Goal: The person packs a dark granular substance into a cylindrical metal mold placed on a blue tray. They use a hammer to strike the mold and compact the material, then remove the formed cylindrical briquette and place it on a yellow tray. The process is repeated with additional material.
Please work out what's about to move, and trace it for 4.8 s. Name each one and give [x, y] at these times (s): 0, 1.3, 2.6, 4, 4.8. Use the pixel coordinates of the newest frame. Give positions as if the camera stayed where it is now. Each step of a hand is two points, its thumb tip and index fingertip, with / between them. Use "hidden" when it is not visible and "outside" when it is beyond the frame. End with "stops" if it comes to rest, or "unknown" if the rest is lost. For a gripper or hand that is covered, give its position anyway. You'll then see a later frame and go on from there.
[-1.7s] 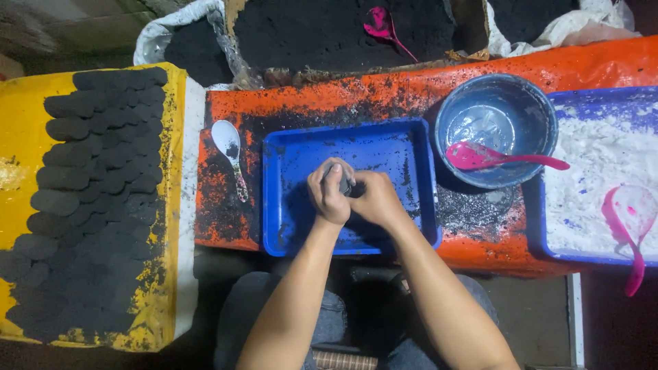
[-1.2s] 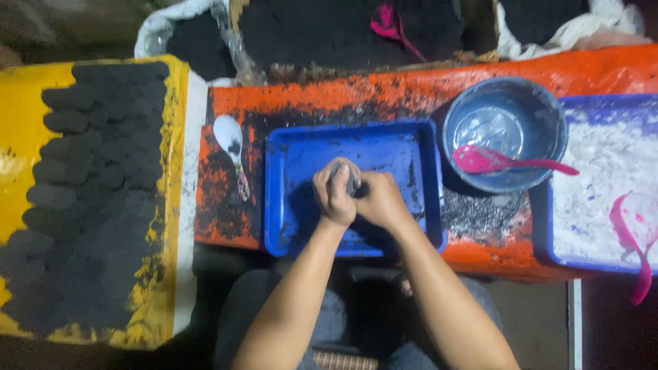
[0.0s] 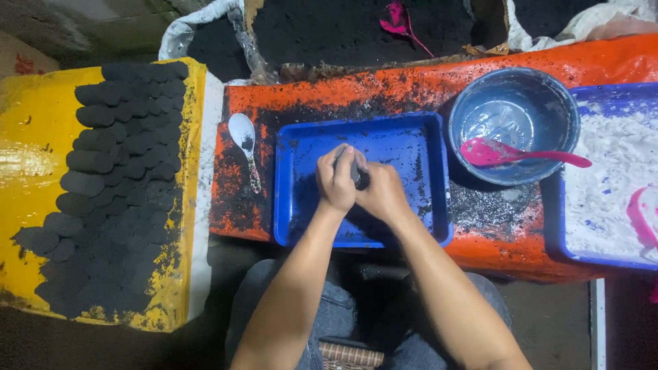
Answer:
cylindrical metal mold tube: [356, 175] [356, 176] hidden [345, 180] [358, 204]
dark cylindrical plunger rod: [361, 179] [362, 181] [359, 176] [349, 168] [382, 231]
left hand: [350, 145]/[363, 171] [347, 153]/[356, 177] [352, 146]/[360, 170] [316, 166]/[317, 161] [354, 185]/[362, 193]
right hand: [345, 186]/[358, 183] [345, 191]/[353, 183] [347, 187]/[355, 182] [342, 185]/[351, 171] [384, 226]/[377, 206]

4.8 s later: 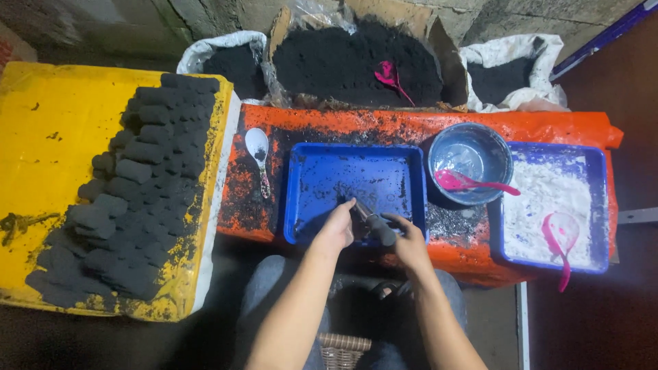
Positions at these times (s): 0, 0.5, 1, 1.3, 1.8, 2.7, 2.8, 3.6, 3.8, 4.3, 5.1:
cylindrical metal mold tube: [361, 212] [344, 202] [339, 200] [336, 202] [336, 201] [336, 205] [337, 203] [338, 203] [339, 203] [340, 200] [344, 200]
dark cylindrical plunger rod: [383, 232] [370, 229] [358, 226] [355, 228] [355, 226] [355, 228] [357, 226] stops
left hand: [357, 197]/[359, 205] [345, 184]/[339, 197] [342, 179]/[337, 194] [340, 182]/[339, 197] [335, 180]/[335, 194] [337, 188]/[341, 202] [337, 188]/[342, 201] [337, 189]/[341, 202] [339, 188]/[345, 202] [340, 182]/[347, 197] [351, 181]/[350, 195]
right hand: [386, 228]/[380, 213] [358, 236]/[371, 226] [353, 234]/[366, 233] [349, 235]/[362, 232] [348, 232]/[362, 228] [347, 231]/[359, 226] [347, 231]/[361, 226] [349, 231]/[361, 222] [345, 225]/[351, 228] [347, 227]/[360, 220] [350, 228]/[363, 220]

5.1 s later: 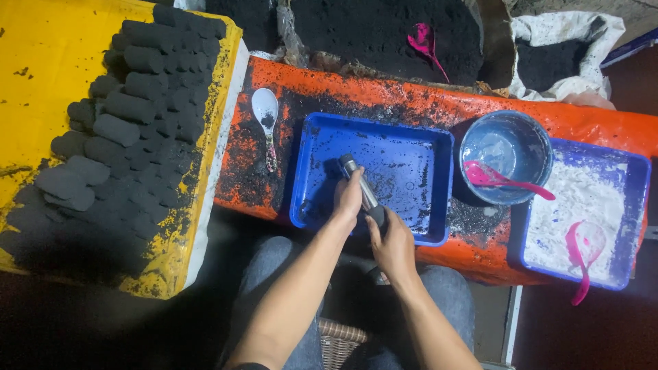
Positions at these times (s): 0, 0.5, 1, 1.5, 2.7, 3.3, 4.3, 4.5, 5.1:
cylindrical metal mold tube: [361, 185] [358, 188] [368, 188] [363, 189] [376, 185] [377, 185] [377, 173] [383, 176] [424, 206]
dark cylindrical plunger rod: [377, 216] [375, 217] [393, 218] [387, 223] [396, 170] [394, 167] [397, 168] [412, 175] [468, 225]
left hand: [372, 166]/[366, 179] [367, 169]/[369, 184] [371, 166]/[368, 186] [358, 162]/[368, 182] [377, 193]/[383, 179] [382, 186]/[385, 172] [380, 180]/[379, 158] [381, 186]/[384, 163] [364, 202]/[358, 180]
right hand: [365, 218]/[379, 210] [363, 224]/[379, 216] [374, 210]/[387, 207] [376, 220]/[396, 207] [378, 172]/[389, 171] [379, 168]/[392, 162] [379, 171]/[391, 156] [383, 175]/[400, 161] [445, 212]/[459, 215]

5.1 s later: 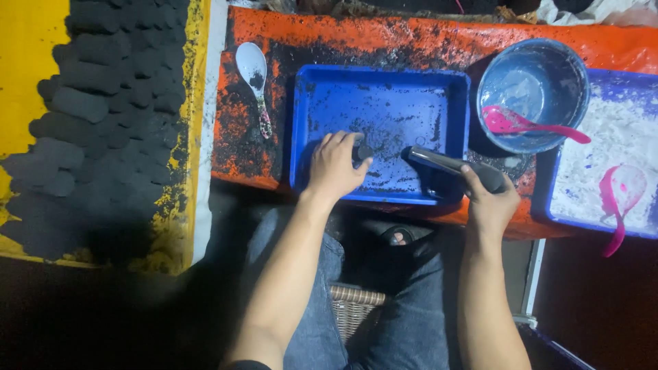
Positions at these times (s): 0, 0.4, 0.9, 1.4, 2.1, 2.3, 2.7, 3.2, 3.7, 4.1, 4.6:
cylindrical metal mold tube: [437, 161] [434, 169] [431, 173] [425, 171] [430, 176] stops
dark cylindrical plunger rod: [487, 179] [470, 192] [465, 196] [474, 204] stops
dark cylindrical briquette: [362, 153] [362, 152] [361, 151] [365, 156] [383, 171] [386, 181] [389, 186] [390, 181] [375, 179] [268, 128] outside
left hand: [369, 163]/[361, 139] [366, 164]/[356, 146] [366, 157]/[357, 143] [369, 164]/[360, 148] [380, 181]/[384, 153] [379, 193]/[388, 164] [388, 201]/[385, 165] [397, 183]/[378, 174] [399, 189]/[380, 173] [288, 139]/[276, 121] [16, 60]/outside
right hand: [460, 166]/[477, 168] [448, 192]/[469, 181] [444, 197]/[463, 179] [411, 177]/[424, 171] [394, 186]/[407, 157] [389, 194]/[395, 167] [385, 201]/[389, 174] [391, 190]/[397, 172] [386, 191]/[395, 173] [384, 190]/[400, 164] [389, 186]/[402, 161]

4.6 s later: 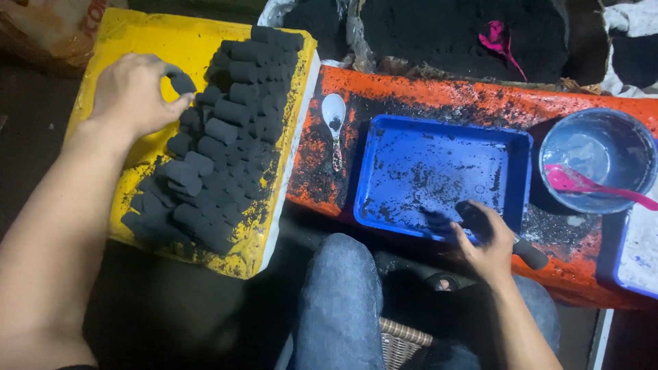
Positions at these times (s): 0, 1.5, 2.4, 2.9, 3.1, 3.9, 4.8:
cylindrical metal mold tube: [487, 225] [487, 225] [487, 225] [487, 225] [487, 225] [479, 216] [473, 220]
dark cylindrical plunger rod: [532, 255] [532, 255] [532, 255] [532, 255] [532, 255] [523, 247] [504, 235]
dark cylindrical briquette: [181, 82] [189, 140] [216, 134] [220, 133] [220, 134] [220, 128] [220, 128]
left hand: [195, 97]/[171, 71] [195, 158]/[192, 126] [201, 153]/[215, 123] [199, 148]/[213, 123] [202, 153]/[213, 122] [363, 177]/[361, 173] [460, 226]/[483, 212]
right hand: [453, 225]/[467, 204] [460, 219]/[473, 200] [464, 217]/[476, 200] [466, 217]/[478, 200] [466, 217]/[478, 199] [504, 214]/[501, 239] [481, 229]/[500, 220]

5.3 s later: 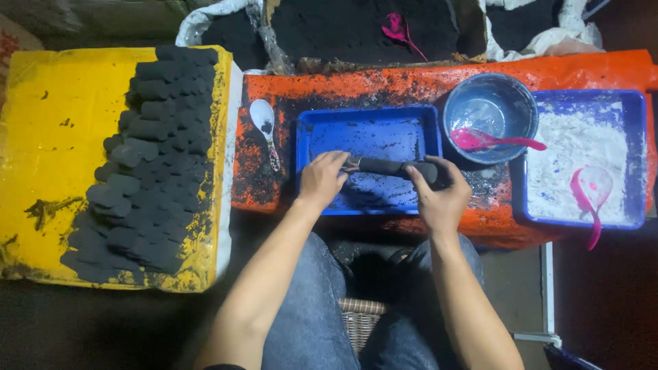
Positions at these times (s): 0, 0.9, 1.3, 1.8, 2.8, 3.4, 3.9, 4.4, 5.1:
cylindrical metal mold tube: [347, 164] [341, 178] [336, 194] [345, 211] [248, 162] stops
dark cylindrical plunger rod: [416, 171] [443, 175] [417, 181] [392, 205] hidden [243, 199] stops
round blue bowl: [490, 118] [490, 118] [490, 118] [490, 118] [490, 118] [490, 118] [495, 119] [485, 119] [456, 173]
pink plastic ladle: [487, 141] [487, 141] [487, 141] [487, 141] [487, 141] [487, 141] [487, 141] [486, 141] [465, 199]
left hand: [345, 176]/[348, 155] [332, 191]/[335, 172] [332, 206]/[337, 186] [348, 224]/[350, 202] [258, 179]/[243, 173] [281, 170]/[284, 173] [451, 124]/[439, 122] [449, 121]/[440, 121] [430, 171]/[403, 172]
right hand: [408, 167]/[425, 158] [441, 167]/[463, 153] [412, 178]/[425, 159] [379, 212]/[383, 195] [338, 206]/[340, 203] [470, 178]/[460, 182] [501, 168]/[504, 170] [503, 159]/[508, 162] [483, 218]/[483, 213]

